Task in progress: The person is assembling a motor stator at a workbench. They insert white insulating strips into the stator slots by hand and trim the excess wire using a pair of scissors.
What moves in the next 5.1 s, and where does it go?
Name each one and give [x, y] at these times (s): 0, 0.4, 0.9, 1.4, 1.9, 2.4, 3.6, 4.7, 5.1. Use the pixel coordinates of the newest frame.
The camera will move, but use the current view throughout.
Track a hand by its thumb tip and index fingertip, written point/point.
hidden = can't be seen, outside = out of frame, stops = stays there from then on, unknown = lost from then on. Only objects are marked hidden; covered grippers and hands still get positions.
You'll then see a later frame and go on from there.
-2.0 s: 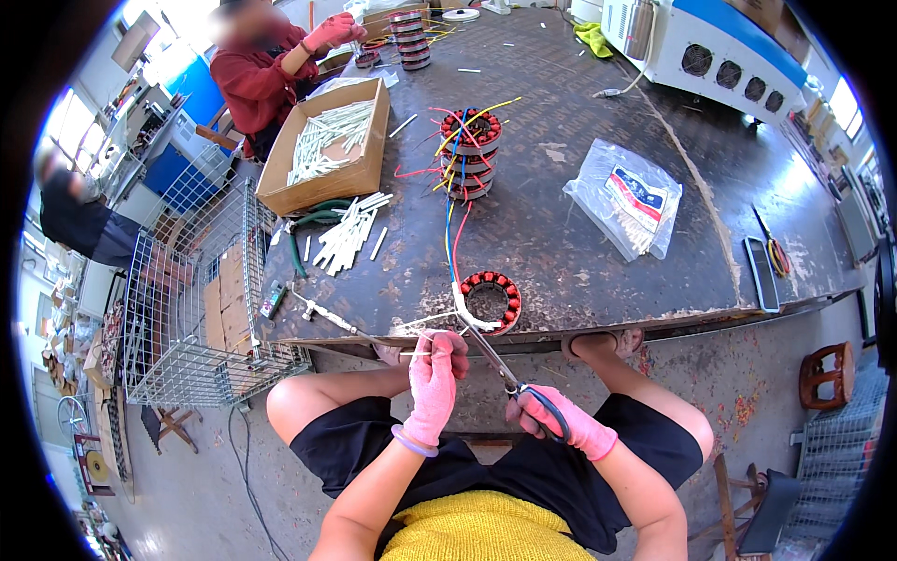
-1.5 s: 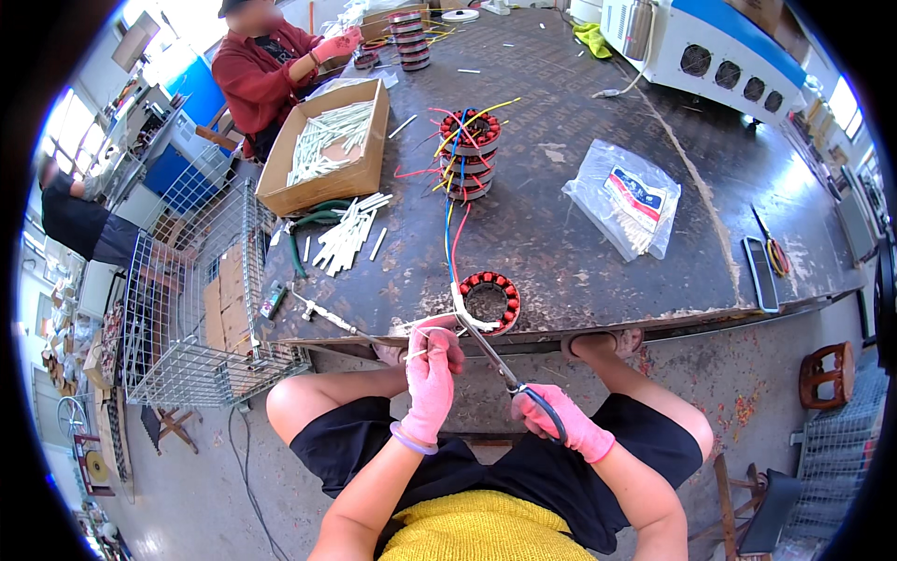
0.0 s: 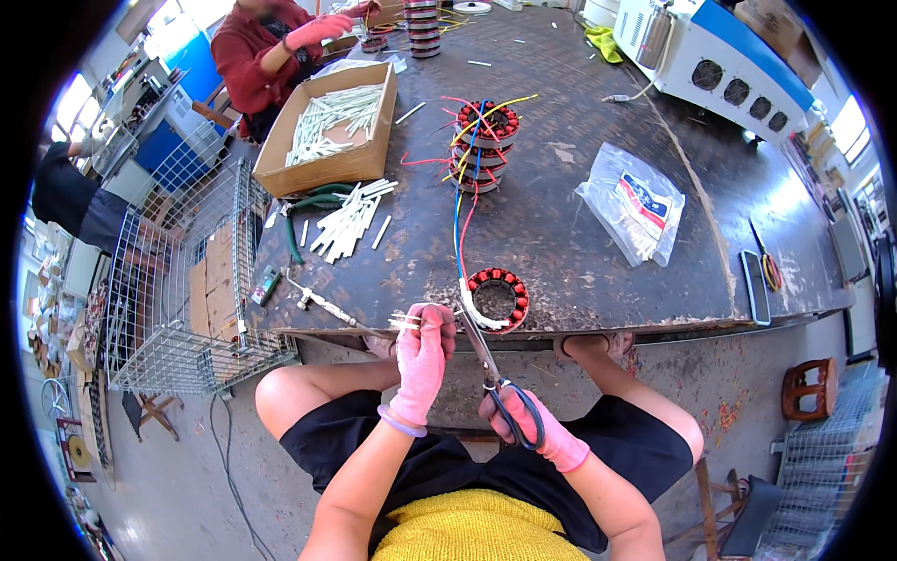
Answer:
black-handled scissors: [495, 381] [501, 381] [716, 275] stops
red-coil stator with white sleeved leads: [495, 300] [495, 300] [495, 300] [493, 302] [330, 339] [223, 304] hidden hidden hidden
white cable tie ends: [406, 323] [409, 319] [248, 272] hidden hidden hidden hidden hidden hidden
pink work glove: hidden hidden hidden hidden hidden hidden [247, 489] outside outside
left hand: [431, 309]/[442, 315] [433, 307]/[444, 313] [260, 263]/[278, 276] [305, 261]/[293, 222] [395, 347]/[390, 328] [225, 300]/[223, 295] [132, 419]/[112, 382] unknown
right hand: [505, 390]/[485, 417] [504, 394]/[493, 414] [717, 286]/[731, 279] [523, 291]/[541, 276] [434, 305]/[435, 274] [437, 328]/[427, 290] [474, 541]/[421, 512] unknown

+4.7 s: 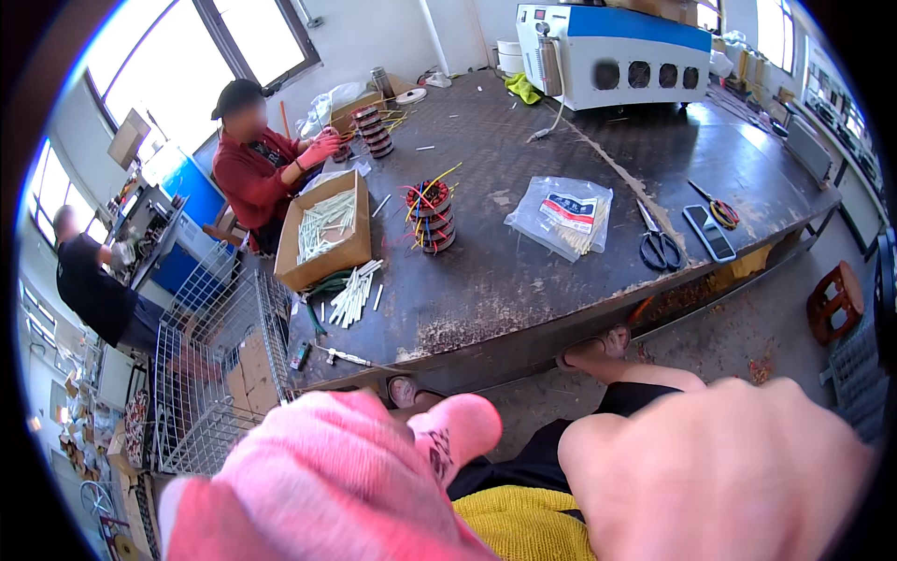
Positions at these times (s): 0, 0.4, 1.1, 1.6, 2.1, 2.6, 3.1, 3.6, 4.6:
pink work glove: [442, 442] [374, 465] [410, 375] [409, 353] [405, 355] [485, 338] [480, 370] [490, 390] [501, 388]
left hand: outside/[216, 525] [343, 542]/[190, 445] [319, 303]/[326, 275] [318, 303]/[325, 282] [325, 309]/[336, 288] [486, 398]/[445, 355] [473, 372]/[466, 363] [485, 382]/[477, 378] [497, 389]/[487, 379]
right hand: outside outside [517, 424]/[475, 440] [298, 546]/[273, 527] [403, 378]/[436, 343] [457, 322]/[474, 331] [629, 501]/[659, 468] [587, 512]/[607, 486] [620, 416]/[629, 386]

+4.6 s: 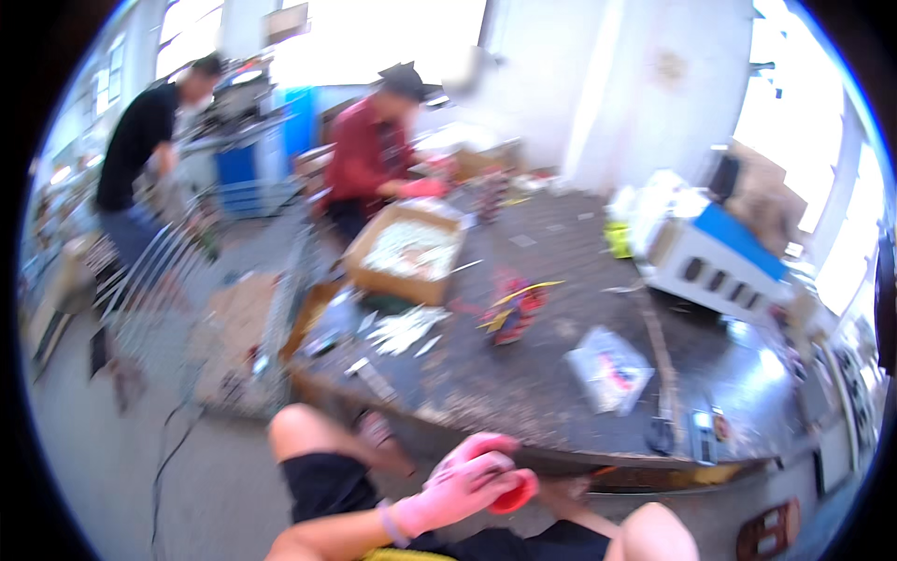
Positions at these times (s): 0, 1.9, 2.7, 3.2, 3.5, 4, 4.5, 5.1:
pink work glove: [510, 485] [501, 501] [474, 434] hidden hidden hidden hidden hidden
left hand: [506, 485]/[501, 473] [494, 489]/[498, 491] [493, 487]/[484, 475] [501, 486]/[502, 476] [498, 497]/[504, 487] [504, 486]/[500, 477] [516, 484]/[520, 477] [497, 422]/[501, 409]

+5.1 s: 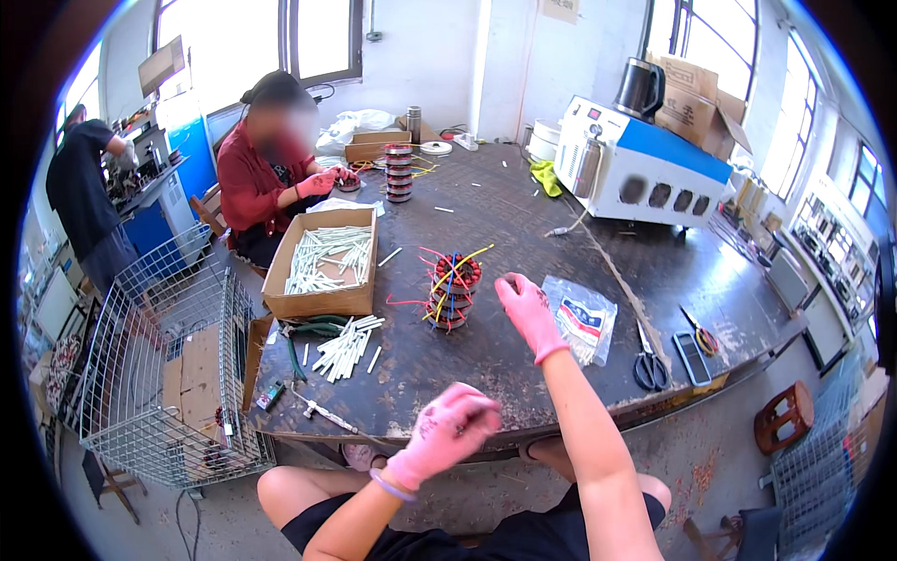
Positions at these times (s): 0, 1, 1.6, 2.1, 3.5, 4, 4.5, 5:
red-coil stator with colored leads: [457, 271] [466, 399] [474, 401] [480, 399] [483, 401] [482, 401] [471, 399] hidden
left hand: [488, 421]/[488, 407] [394, 380]/[386, 370] [467, 419]/[469, 408] [469, 422]/[473, 410] [501, 425]/[493, 411] [495, 417]/[493, 407] [510, 416]/[507, 407] [508, 413]/[523, 397]
right hand: [493, 280]/[499, 283] [473, 386]/[486, 381] [473, 392]/[468, 395] [495, 386]/[490, 386] [503, 383]/[497, 383] [510, 383]/[502, 381] [473, 431]/[461, 410] [329, 270]/[342, 273]

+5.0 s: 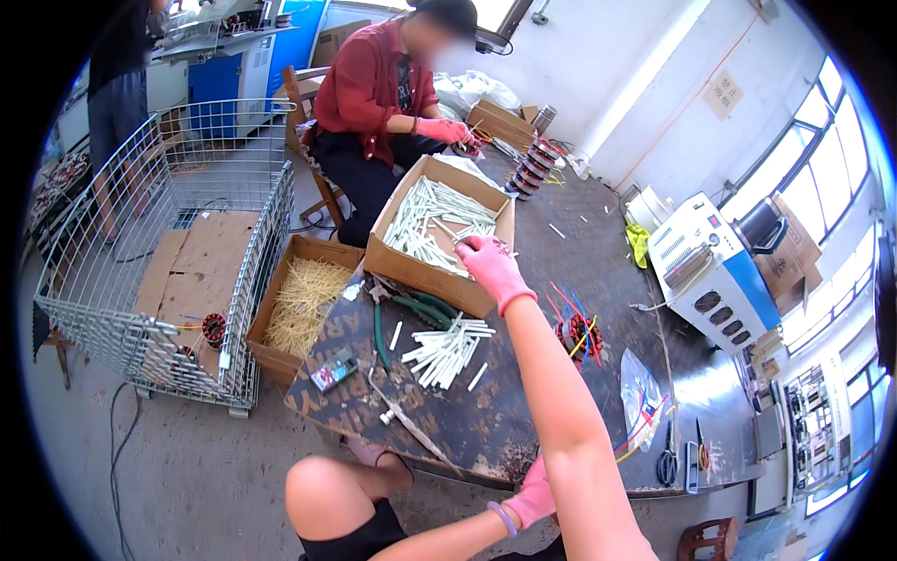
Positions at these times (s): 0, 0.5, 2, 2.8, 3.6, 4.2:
red-coil stator with colored leads: hidden hidden [555, 446] [563, 454] [555, 458] [592, 471]
white insulating sleeves: hidden [435, 253] [717, 390] [575, 458] [576, 457] [706, 414]
left hand: [575, 472]/[587, 460] [585, 489]/[590, 470] [564, 463]/[560, 458] [569, 463]/[569, 464] [565, 462]/[564, 462] [611, 454]/[613, 452]
right hand: [458, 246]/[462, 253] [427, 265]/[441, 255] [710, 393]/[704, 386] [579, 462]/[570, 469] [564, 471]/[562, 469] [694, 425]/[689, 421]

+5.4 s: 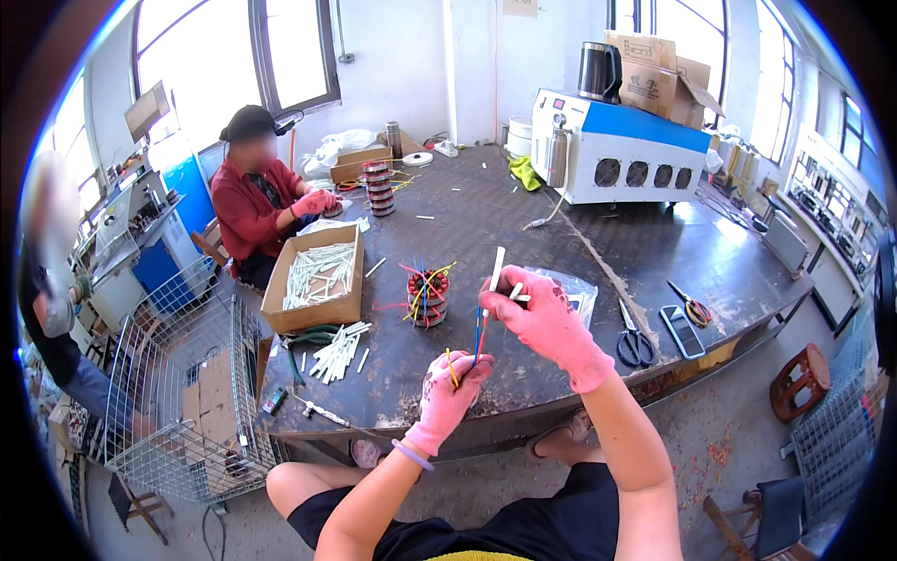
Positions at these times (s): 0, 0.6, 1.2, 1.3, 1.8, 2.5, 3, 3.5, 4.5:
white insulating sleeves: [502, 280] [520, 274] [490, 317] [486, 333] [472, 386] [460, 390] [507, 378] [513, 361] [502, 323]
left hand: [479, 369]/[485, 361] [481, 369]/[486, 361] [479, 372]/[483, 362] [474, 370]/[475, 358] [465, 364]/[473, 347] [461, 350]/[474, 350] [452, 368]/[457, 345] [447, 367]/[450, 357] [458, 395]/[456, 385]
right hand: [488, 302]/[489, 300] [502, 296]/[503, 296] [480, 339]/[489, 335] [477, 350]/[485, 346] [463, 392]/[466, 384] [463, 389]/[462, 383] [492, 385]/[486, 388] [505, 359]/[504, 366] [477, 331]/[482, 330]

